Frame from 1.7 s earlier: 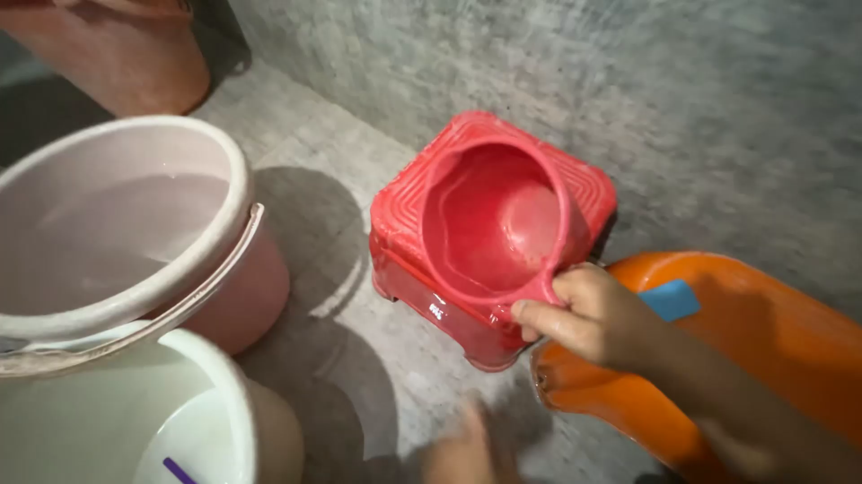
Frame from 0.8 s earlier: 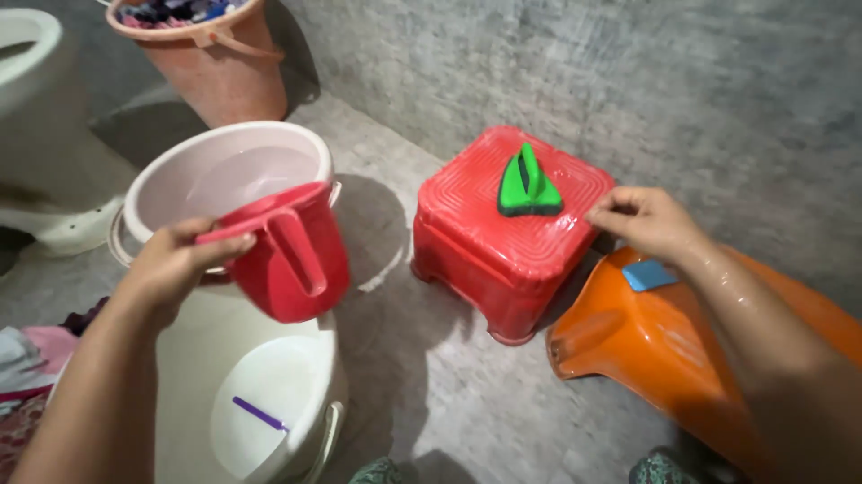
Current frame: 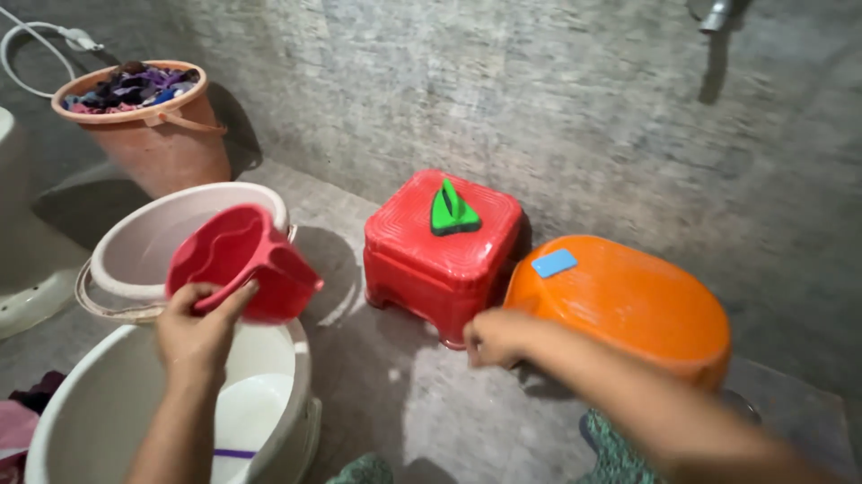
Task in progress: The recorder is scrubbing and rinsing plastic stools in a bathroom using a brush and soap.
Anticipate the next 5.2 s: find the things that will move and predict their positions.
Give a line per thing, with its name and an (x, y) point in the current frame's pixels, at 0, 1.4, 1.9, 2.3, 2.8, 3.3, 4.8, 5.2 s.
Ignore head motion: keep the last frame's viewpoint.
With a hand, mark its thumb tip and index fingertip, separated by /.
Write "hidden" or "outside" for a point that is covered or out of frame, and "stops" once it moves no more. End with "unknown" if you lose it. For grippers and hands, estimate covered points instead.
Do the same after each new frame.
red plastic mug: (242, 266) (271, 225) (250, 241) (235, 270) (204, 211) (309, 242) (394, 230) (335, 240)
red square plastic stool: (442, 249) (442, 249) (442, 249) (442, 249) (457, 264) (456, 268) (438, 285) (438, 285)
green scrub brush: (453, 211) (453, 211) (453, 211) (453, 211) (453, 211) (453, 211) (447, 216) (443, 248)
left hand: (251, 287)/(230, 296) (287, 237)/(240, 238) (265, 248)/(239, 239) (230, 279)/(222, 278) (227, 236)/(202, 240) (305, 265)/(285, 270) (402, 233)/(369, 220) (345, 244)/(312, 228)
right hand: (478, 367)/(479, 359) outside unknown

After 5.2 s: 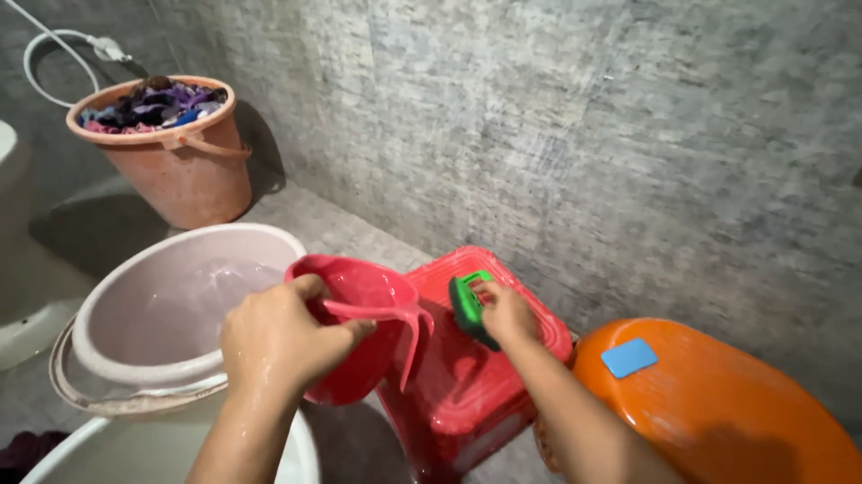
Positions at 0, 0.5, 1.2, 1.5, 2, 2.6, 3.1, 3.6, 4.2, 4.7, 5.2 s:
red plastic mug: (353, 323) (359, 338) (424, 356) (434, 361) (449, 384) (437, 373) (326, 287) (279, 299) (405, 366) (313, 294) (186, 270)
green scrub brush: (473, 305) (507, 370) (746, 407) stops
blue soap bar: (628, 358) (628, 358) (619, 362) (646, 372) hidden hidden hidden (523, 313) (465, 353) (412, 390) (403, 365)
left hand: (366, 332)/(327, 304) (376, 344)/(340, 313) (420, 362)/(381, 333) (421, 367)/(384, 343) (446, 390)/(404, 357) (424, 360)/(403, 343) (338, 289)/(296, 275) (290, 307)/(250, 284) (399, 362)/(383, 338) (333, 308)/(291, 287) (216, 277)/(174, 284)
right hand: (475, 309)/(469, 294) (523, 358)/(516, 328) (623, 366)/(613, 339) (635, 391)/(635, 367) (481, 334)/(483, 328) (438, 340)/(439, 328) (389, 299)/(400, 297) (500, 338)/(507, 310) (450, 364)/(451, 349) (420, 401)/(417, 375) (415, 389)/(406, 357)

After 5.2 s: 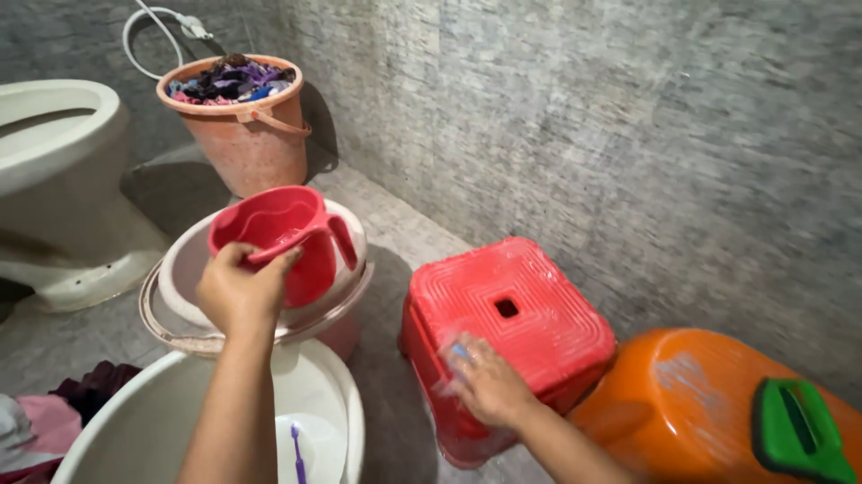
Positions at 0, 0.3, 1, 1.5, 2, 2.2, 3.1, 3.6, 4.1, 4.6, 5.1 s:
red plastic mug: (279, 246) (270, 256) (290, 275) (298, 268) stops
red square plastic stool: (504, 336) (504, 336) (504, 336) (491, 359) (484, 358) (475, 370) (485, 358) stops
green scrub brush: (801, 429) (801, 429) (801, 429) (801, 429) (801, 429) (801, 429) (801, 429) (801, 429) (789, 431) (551, 391) (550, 388)
blue soap bar: (458, 355) (501, 319) (497, 374) (571, 346) (575, 331) (580, 375) (526, 367) (656, 358) (734, 401) stops
left hand: (298, 254)/(263, 258) (286, 279)/(252, 283) (329, 303)/(281, 295) (468, 417)/(428, 324) (449, 407)/(410, 313) (442, 420)/(401, 317) (470, 403)/(412, 311) (502, 383)/(453, 333) (504, 390)/(455, 337) (507, 426)/(451, 339) (505, 432)/(449, 344)
right hand: (463, 380)/(456, 348) (488, 331)/(498, 308) (486, 398)/(487, 365) (543, 363)/(552, 341) (565, 342)/(580, 320) (559, 380)/(578, 354) (515, 388)/(529, 361) (629, 348)/(646, 348) (789, 400)/(813, 399) (546, 350)/(550, 331) (550, 334)/(552, 326)

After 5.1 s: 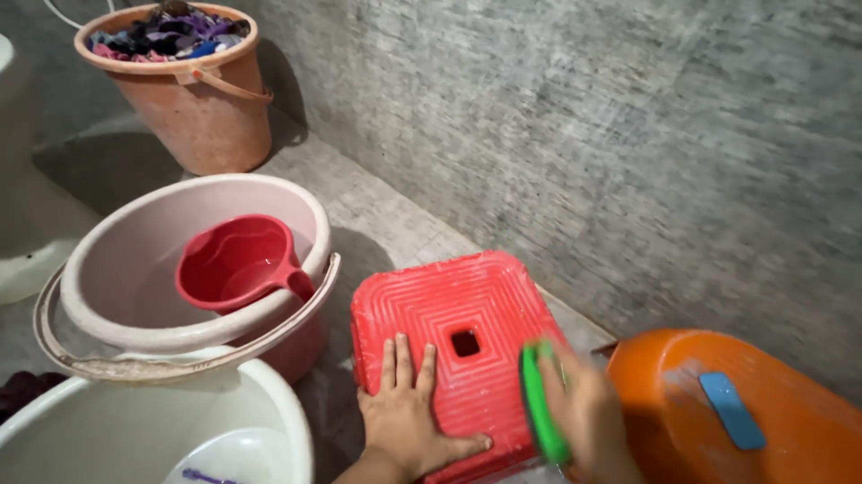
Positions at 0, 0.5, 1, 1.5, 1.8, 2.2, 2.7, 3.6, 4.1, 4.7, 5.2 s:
red square plastic stool: (462, 360) (462, 360) (462, 360) (462, 360) (462, 360) (462, 360) (462, 360) (462, 360) (487, 355) (468, 333) (466, 330)
green scrub brush: (541, 401) (523, 387) (530, 350) (415, 294) (410, 285) (490, 267) (421, 405) (567, 374) (618, 387) (557, 432) (550, 429)
left hand: (489, 452)/(425, 346) (488, 445)/(418, 338) (493, 440)/(408, 338) (494, 437)/(389, 347) (491, 435)/(386, 349) (457, 397)/(368, 354) (345, 390)/(376, 364) (471, 385)/(433, 342) (521, 462)/(491, 338) (509, 427)/(477, 308) (497, 423)/(478, 311)
right hand: (541, 332)/(542, 320) (526, 322)/(527, 314) (533, 296)/(541, 291) (432, 258)/(437, 257) (434, 248)/(436, 261) (487, 229)/(486, 239) (411, 353)/(415, 334) (554, 337)/(555, 341) (618, 360)/(614, 356) (583, 417)/(573, 412) (581, 420)/(573, 412)

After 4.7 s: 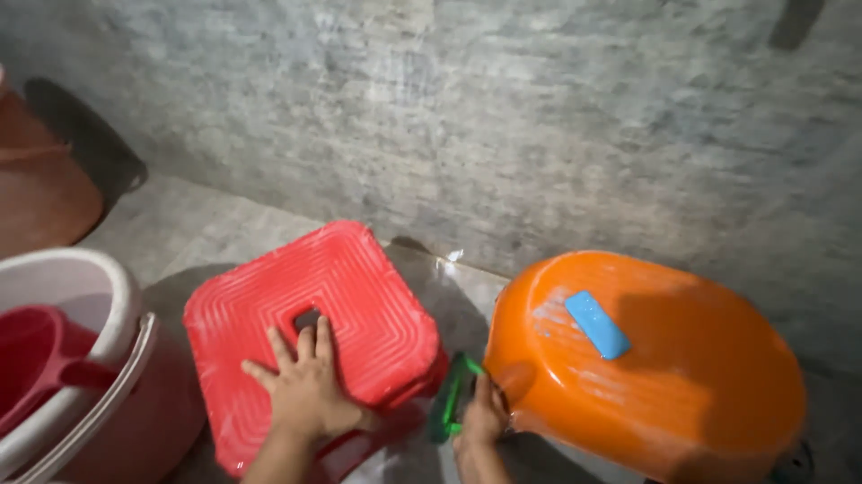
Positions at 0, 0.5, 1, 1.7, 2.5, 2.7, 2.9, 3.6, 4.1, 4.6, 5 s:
red square plastic stool: (312, 347) (310, 344) (293, 344) (283, 335) (287, 334) (284, 322) (289, 326) (292, 328) (299, 305) (296, 309) (305, 306)
green scrub brush: (455, 398) (448, 398) (416, 432) (395, 384) (410, 337) (383, 430) (417, 334) (431, 318) (440, 322) (432, 334) (369, 434)
left hand: (374, 427)/(315, 317) (361, 428)/(318, 319) (275, 443)/(294, 326) (339, 351)/(297, 304) (356, 365)/(299, 301) (370, 367)/(296, 293) (366, 377)/(305, 294) (349, 391)/(325, 295) (343, 376)/(327, 284) (344, 374)/(317, 279) (329, 381)/(323, 282)
right hand: (484, 370)/(479, 366) (483, 373)/(478, 367) (442, 391)/(435, 394) (418, 349)/(418, 339) (435, 316)/(427, 320) (419, 393)/(407, 400) (445, 317)/(432, 328) (459, 304)/(443, 314) (465, 319)/(448, 321) (463, 324)/(447, 323) (403, 418)/(396, 405)

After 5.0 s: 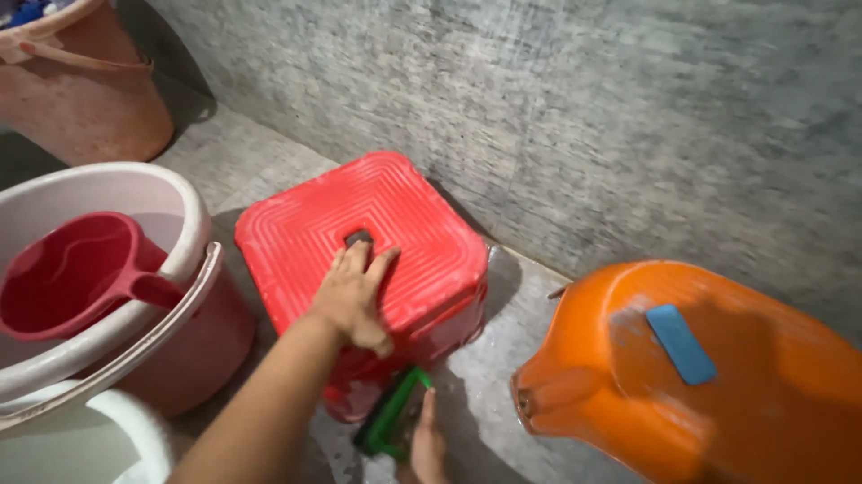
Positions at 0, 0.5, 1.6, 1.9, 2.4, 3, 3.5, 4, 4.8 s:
red square plastic stool: (361, 269) (350, 269) (346, 275) (345, 275) (345, 273) (348, 277) (346, 273) (351, 269) (331, 290)
green scrub brush: (393, 413) (419, 396) (470, 347) (483, 329) (484, 314) (481, 328) (448, 348) (476, 339) (444, 433)
left hand: (380, 351)/(388, 247) (364, 358)/(367, 251) (369, 355)/(369, 252) (368, 355)/(367, 253) (370, 354)/(367, 251) (384, 353)/(366, 248) (418, 338)/(372, 243) (424, 331)/(377, 239) (344, 385)/(355, 273)
right hand: (431, 404)/(424, 389) (453, 383)/(441, 386) (511, 323)/(494, 332) (514, 293)/(504, 306) (506, 282)/(503, 306) (500, 294)/(498, 305) (483, 332)/(467, 335) (505, 326)/(487, 326) (477, 413)/(466, 419)

